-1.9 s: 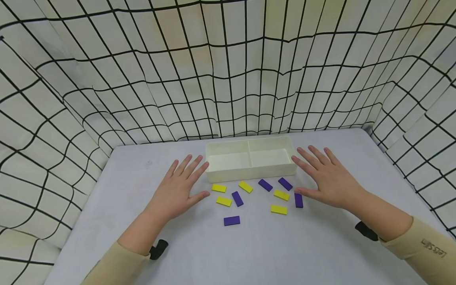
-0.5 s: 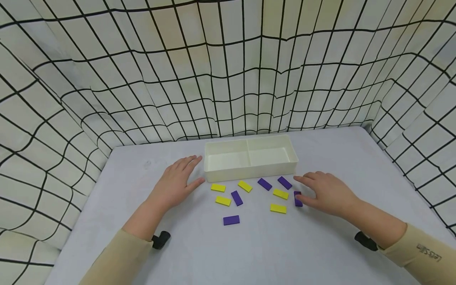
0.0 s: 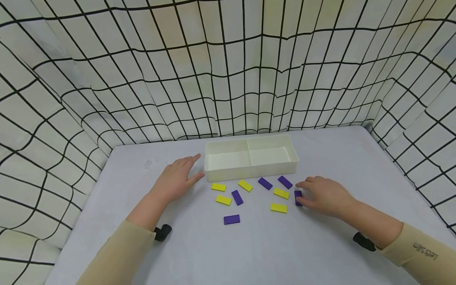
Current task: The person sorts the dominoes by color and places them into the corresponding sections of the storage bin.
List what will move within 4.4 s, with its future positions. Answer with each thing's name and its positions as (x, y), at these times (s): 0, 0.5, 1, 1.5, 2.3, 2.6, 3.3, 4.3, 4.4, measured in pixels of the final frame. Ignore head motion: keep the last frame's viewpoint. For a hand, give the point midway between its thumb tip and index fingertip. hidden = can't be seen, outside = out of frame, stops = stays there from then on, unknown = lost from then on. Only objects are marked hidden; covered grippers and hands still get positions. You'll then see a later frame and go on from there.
purple domino: (299, 198) (298, 197) (299, 196) (302, 194) (303, 192) (304, 189) (302, 176) (271, 160) (266, 159)
right hand: (287, 194) (288, 200) (287, 198) (290, 195) (293, 193) (294, 190) (293, 178) (263, 162) (258, 161)

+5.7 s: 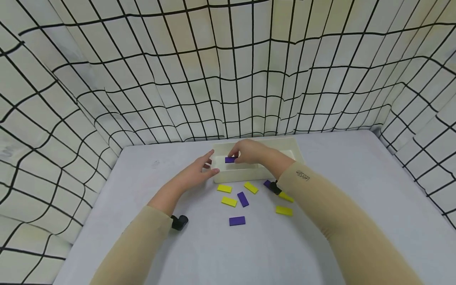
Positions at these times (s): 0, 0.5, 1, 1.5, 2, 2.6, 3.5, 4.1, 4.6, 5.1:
right hand: (223, 161) (219, 164) (216, 165) (218, 160) (226, 157) (252, 166) (284, 182) (281, 186) (280, 187) (283, 186)

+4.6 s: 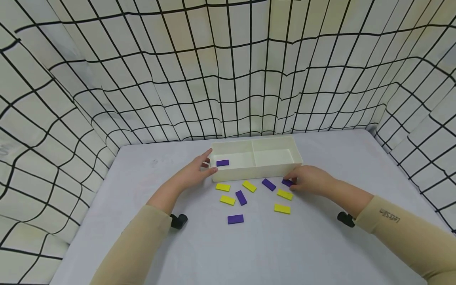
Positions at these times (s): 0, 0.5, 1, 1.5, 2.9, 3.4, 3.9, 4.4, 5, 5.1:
purple domino: (288, 182) (290, 182) (292, 178) (281, 166) (238, 158) stops
right hand: (278, 186) (281, 184) (282, 179) (271, 168) (227, 160) (227, 161) (228, 161) (224, 159) (228, 156) (230, 156)

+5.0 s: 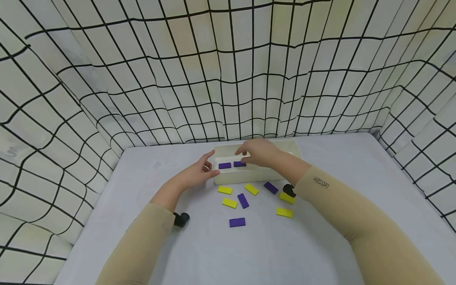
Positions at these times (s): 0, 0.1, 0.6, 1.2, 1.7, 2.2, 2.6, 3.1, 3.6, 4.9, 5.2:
purple domino: (271, 188) (271, 188) (271, 188) (271, 188) (270, 187) (271, 187) (271, 187) (270, 186) (267, 174) (229, 159) (226, 159)
right hand: (230, 159) (232, 159) (248, 167) (263, 184) (261, 189) (259, 190) (259, 190) (259, 190) (257, 178) (220, 161) (217, 162)

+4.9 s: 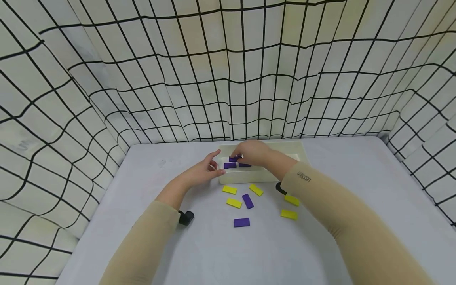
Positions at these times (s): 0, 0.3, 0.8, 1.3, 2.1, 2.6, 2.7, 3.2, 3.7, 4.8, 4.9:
right hand: (226, 161) (222, 161) (220, 165) (219, 162) (235, 161) (248, 175) (251, 178) (253, 188) (241, 195) (235, 202) (235, 202)

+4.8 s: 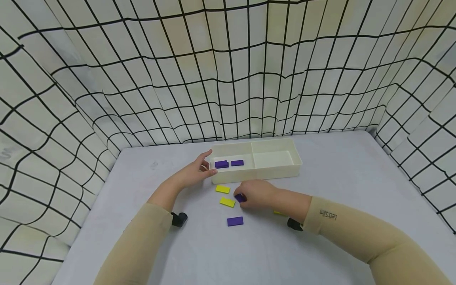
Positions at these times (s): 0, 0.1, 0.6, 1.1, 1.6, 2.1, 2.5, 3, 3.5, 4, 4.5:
purple domino: (241, 198) (241, 199) (243, 199) (246, 194) (249, 183) (245, 164) (238, 160) (233, 160) (232, 161) stops
right hand: (228, 201) (229, 202) (230, 203) (234, 197) (238, 185) (235, 166) (228, 162) (224, 162) (224, 163) (223, 164) (221, 160)

